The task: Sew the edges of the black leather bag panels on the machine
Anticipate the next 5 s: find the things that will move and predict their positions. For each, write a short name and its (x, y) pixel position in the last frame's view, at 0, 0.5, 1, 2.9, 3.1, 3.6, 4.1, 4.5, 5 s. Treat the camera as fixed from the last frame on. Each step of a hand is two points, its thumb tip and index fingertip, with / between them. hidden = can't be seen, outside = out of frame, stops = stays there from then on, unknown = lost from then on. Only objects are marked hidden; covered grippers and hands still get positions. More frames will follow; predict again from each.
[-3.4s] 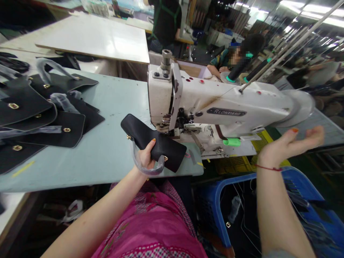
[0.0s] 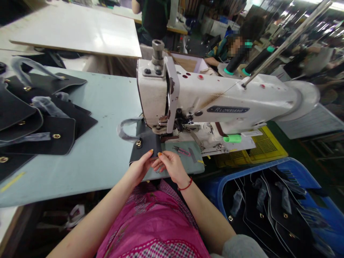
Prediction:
black leather bag panel with plastic-wrapped handle: (146, 143) (144, 143) (143, 140) (128, 149) (128, 148) (130, 146) (129, 155) (132, 154) (122, 155)
right hand: (158, 152)/(156, 161) (159, 153)/(157, 160) (158, 145)/(157, 154) (164, 156)/(161, 156) (167, 145)/(161, 148) (152, 141)/(156, 151) (157, 139)/(162, 149) (159, 144)/(163, 153) (158, 143)/(162, 154)

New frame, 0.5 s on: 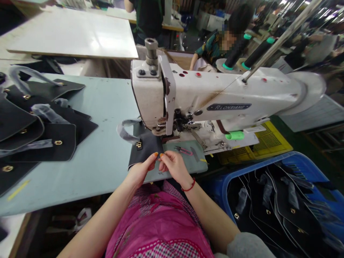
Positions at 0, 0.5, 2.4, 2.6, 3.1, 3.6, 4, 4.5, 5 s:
black leather bag panel with plastic-wrapped handle: (145, 145) (143, 142) (129, 152) (129, 151) (131, 148) (130, 158) (134, 156) (124, 159) (124, 151)
right hand: (160, 154)/(159, 161) (159, 146)/(159, 155) (166, 157)/(163, 157) (168, 146)/(163, 149) (153, 142)/(158, 153) (158, 140)/(164, 150) (160, 145)/(165, 154) stops

